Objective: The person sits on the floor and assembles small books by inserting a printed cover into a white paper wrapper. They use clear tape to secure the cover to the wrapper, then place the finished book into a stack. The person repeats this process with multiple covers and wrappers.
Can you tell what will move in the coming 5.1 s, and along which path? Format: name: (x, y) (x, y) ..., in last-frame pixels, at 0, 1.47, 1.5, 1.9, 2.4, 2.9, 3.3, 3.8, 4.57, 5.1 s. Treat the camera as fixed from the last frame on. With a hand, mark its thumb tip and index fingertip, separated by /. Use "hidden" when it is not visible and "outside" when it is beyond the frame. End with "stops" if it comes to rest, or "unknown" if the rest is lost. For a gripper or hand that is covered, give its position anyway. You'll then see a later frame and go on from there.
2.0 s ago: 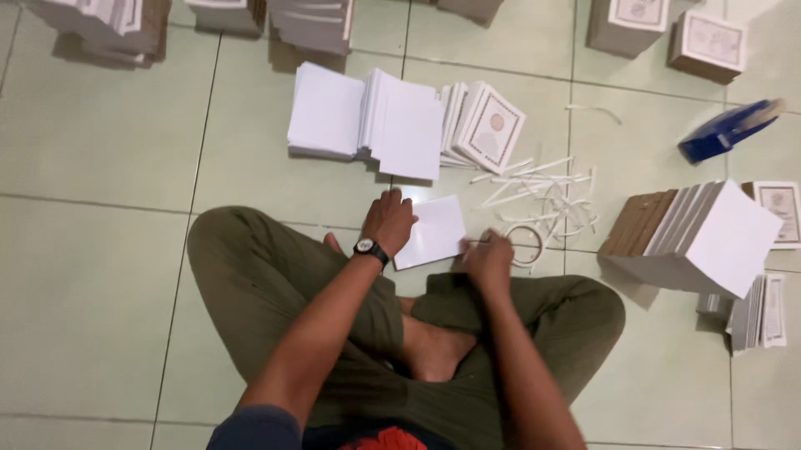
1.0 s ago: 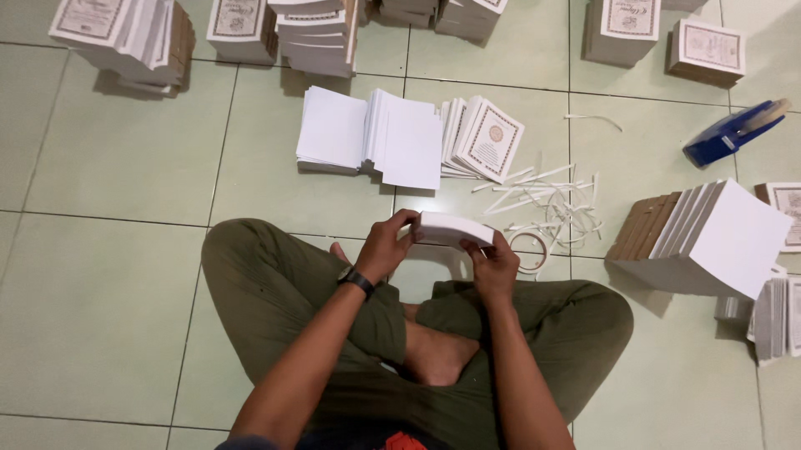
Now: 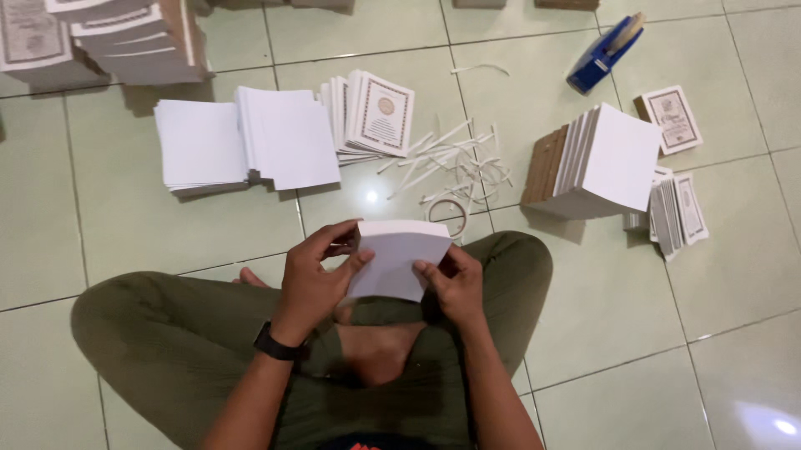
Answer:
booklet with blank white cover: (396, 257) (635, 153) (633, 153) (639, 154) (633, 147) (630, 143) (633, 140) (634, 153) (634, 153) (610, 99)
tall stack of white-covered booklets: (576, 169) (576, 169) (576, 169) (576, 169) (576, 169) (576, 169) (576, 169) (576, 169) (581, 165) (568, 128)
left hand: (371, 251)/(357, 222) (365, 262)/(362, 251) (364, 262)/(362, 251) (363, 260)/(362, 250) (362, 259)/(361, 250) (360, 260)/(360, 249) (360, 261)/(359, 250) (358, 261)/(357, 252) (497, 211)/(488, 195) (550, 105)/(539, 121)
right hand: (415, 264)/(426, 250) (645, 187)/(644, 194) (639, 188)/(640, 198) (638, 183)/(670, 199) (588, 200)/(609, 161) (576, 194)/(601, 149) (564, 201)/(595, 147) (702, 172)/(629, 165) (638, 188)/(610, 189) (612, 135)/(583, 148)

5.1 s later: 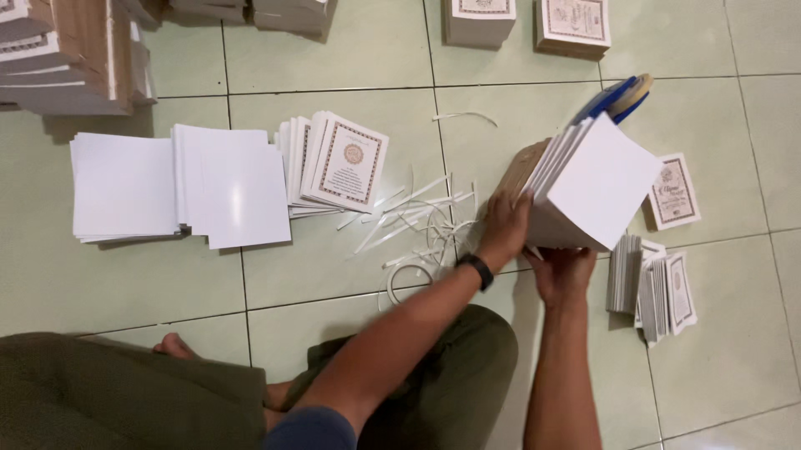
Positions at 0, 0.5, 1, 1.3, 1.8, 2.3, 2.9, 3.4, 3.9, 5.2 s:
booklet with blank white cover: (603, 179) (598, 160) (600, 152) (602, 157) (594, 149) stops
tall stack of white-covered booklets: (554, 200) (539, 178) (533, 173) stops
booklet with printed ornate border: hidden hidden hidden hidden outside outside outside (221, 352) (266, 351) outside
left hand: (532, 188)/(521, 194) (543, 121)/(523, 140) (531, 127)/(523, 151) (516, 131)/(506, 130) (271, 316)/(252, 314) (268, 298)/(258, 293) (220, 277)/(217, 272) (194, 374)/(198, 333) (286, 436)/(275, 415) outside
right hand: (601, 226)/(569, 225) (573, 212)/(533, 209) (577, 213)/(532, 186) (568, 217)/(529, 183) (376, 184)/(398, 163) outside outside (265, 341)/(245, 333) (297, 344)/(297, 324) outside

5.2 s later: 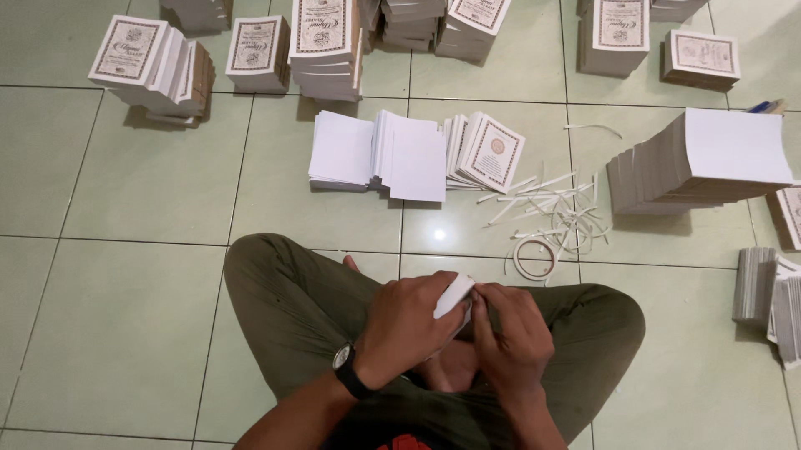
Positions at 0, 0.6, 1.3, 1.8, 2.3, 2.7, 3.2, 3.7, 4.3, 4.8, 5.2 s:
booklet with printed ornate border: (453, 300) (458, 305) (452, 309) (446, 312) (442, 314) (442, 313) (423, 294) (428, 248) (430, 254) stops
thin white tape backing strip: hidden hidden hidden hidden hidden hidden (534, 267) (568, 253) (556, 235) hidden hidden
left hand: (463, 301)/(447, 300) (463, 319)/(455, 286) (463, 322)/(450, 288) (457, 322)/(445, 297) (450, 322)/(439, 306) (451, 321)/(439, 300) (418, 276)/(409, 252) (406, 220)/(405, 219) (414, 238)/(404, 231) (377, 220)/(380, 215) (333, 213)/(336, 213)
right hand: (480, 294)/(477, 289) (480, 298)/(479, 296) (477, 300)/(473, 301) (474, 298)/(469, 299) (466, 305)/(465, 305) (469, 298)/(465, 300) (593, 247)/(585, 259) (615, 245)/(600, 242) (565, 230)/(565, 228) (399, 199)/(401, 180) (349, 188)/(336, 169)

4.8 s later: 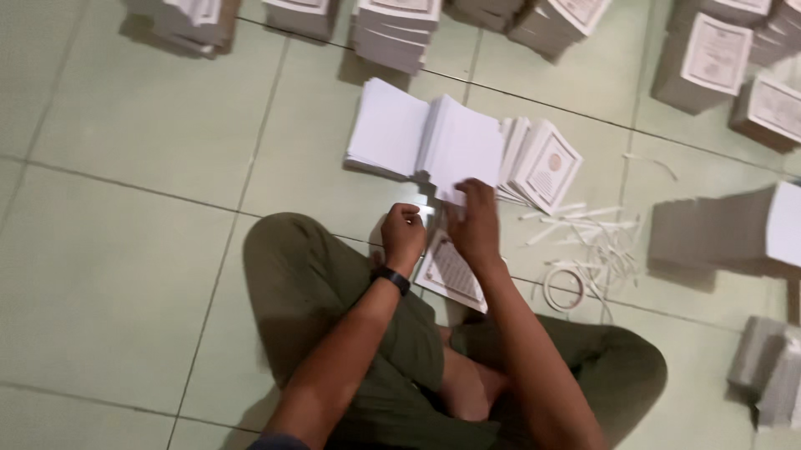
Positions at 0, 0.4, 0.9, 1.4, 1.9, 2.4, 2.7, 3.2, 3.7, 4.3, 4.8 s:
folded white sheet with gold print inside: (389, 127) (383, 124) (377, 223) (497, 318) (510, 327) (549, 369) (566, 393) (571, 405) (574, 429) (496, 344) (476, 303)
left hand: (413, 217)/(415, 212) (369, 204)/(370, 203) (384, 248)/(394, 221) (430, 310)/(418, 299) (455, 308)/(446, 300) (485, 447)/(500, 377) (507, 391)/(511, 331) (522, 369)/(543, 328) (530, 378)/(554, 333) (458, 273)/(477, 256) (439, 239)/(424, 239)
right hand: (449, 205)/(456, 186) (387, 175)/(378, 151) (402, 234)/(415, 240) (625, 344)/(600, 276) (578, 370)/(594, 325) (621, 379)/(644, 339) (608, 389)/(618, 330) (606, 340)/(601, 273) (609, 363)/(600, 290) (529, 343)/(534, 318) (502, 285)/(499, 271)

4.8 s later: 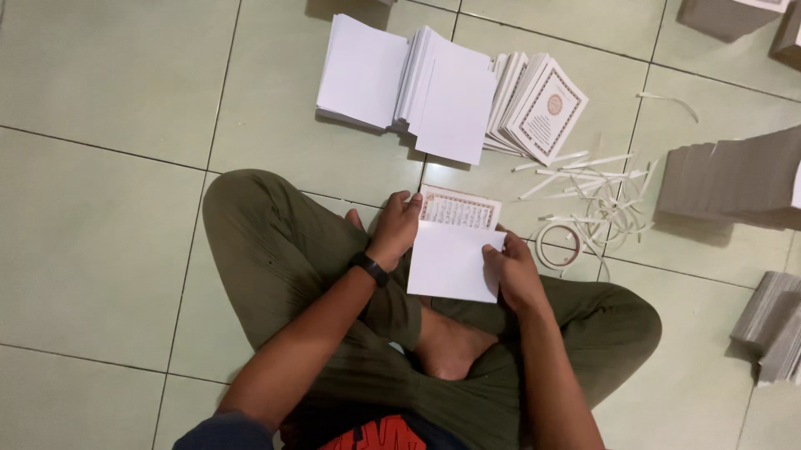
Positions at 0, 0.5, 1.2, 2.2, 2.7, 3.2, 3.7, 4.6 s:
folded white sheet with gold print inside: (456, 261) (463, 248) (459, 223) stops
left hand: (418, 194)/(406, 194) (423, 193)/(431, 208) (427, 202)/(418, 196) stops
right hand: (483, 242)/(483, 227) (500, 239)/(498, 227) (494, 220)/(508, 210) (496, 217)/(504, 212) stops

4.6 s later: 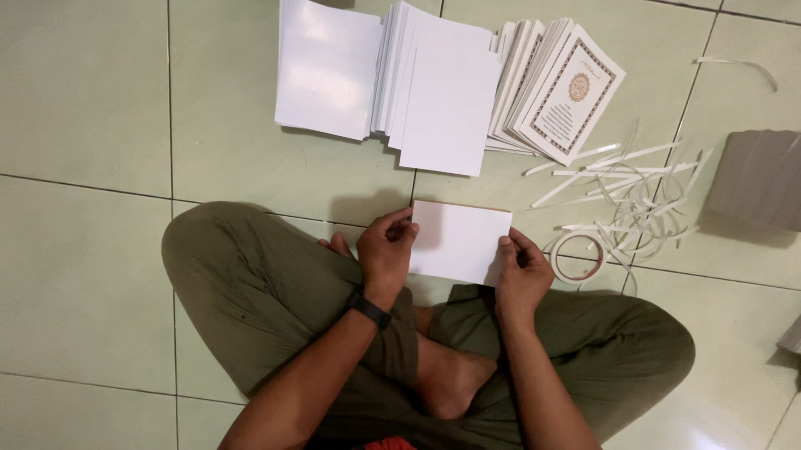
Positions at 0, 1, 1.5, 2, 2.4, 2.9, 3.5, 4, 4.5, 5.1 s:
booklet with printed ornate border: (462, 206) (462, 206) (462, 206) (462, 206) (462, 206) (462, 206) (462, 206) (462, 206) (462, 206) (493, 185)
folded white sheet with gold print inside: (459, 243) (457, 242) (458, 241) (457, 243) (456, 243) (452, 248) (453, 248) (450, 256) (452, 249) (485, 282)
left hand: (415, 226)/(410, 210) (415, 227)/(410, 210) (413, 224)/(409, 210) (412, 223)/(410, 210) (413, 226)/(409, 211) (443, 216)/(429, 207) (423, 209)/(425, 204) (447, 220)/(420, 210) (438, 208)/(424, 204) (420, 223)/(406, 202)
right hand: (505, 237)/(509, 232) (503, 238)/(510, 229) (502, 237)/(509, 228) (504, 237)/(509, 229) (502, 242)/(509, 233) (455, 214)/(513, 209) (502, 217)/(519, 220) (457, 219)/(521, 218) (502, 216)/(508, 216) (515, 300)/(540, 301)

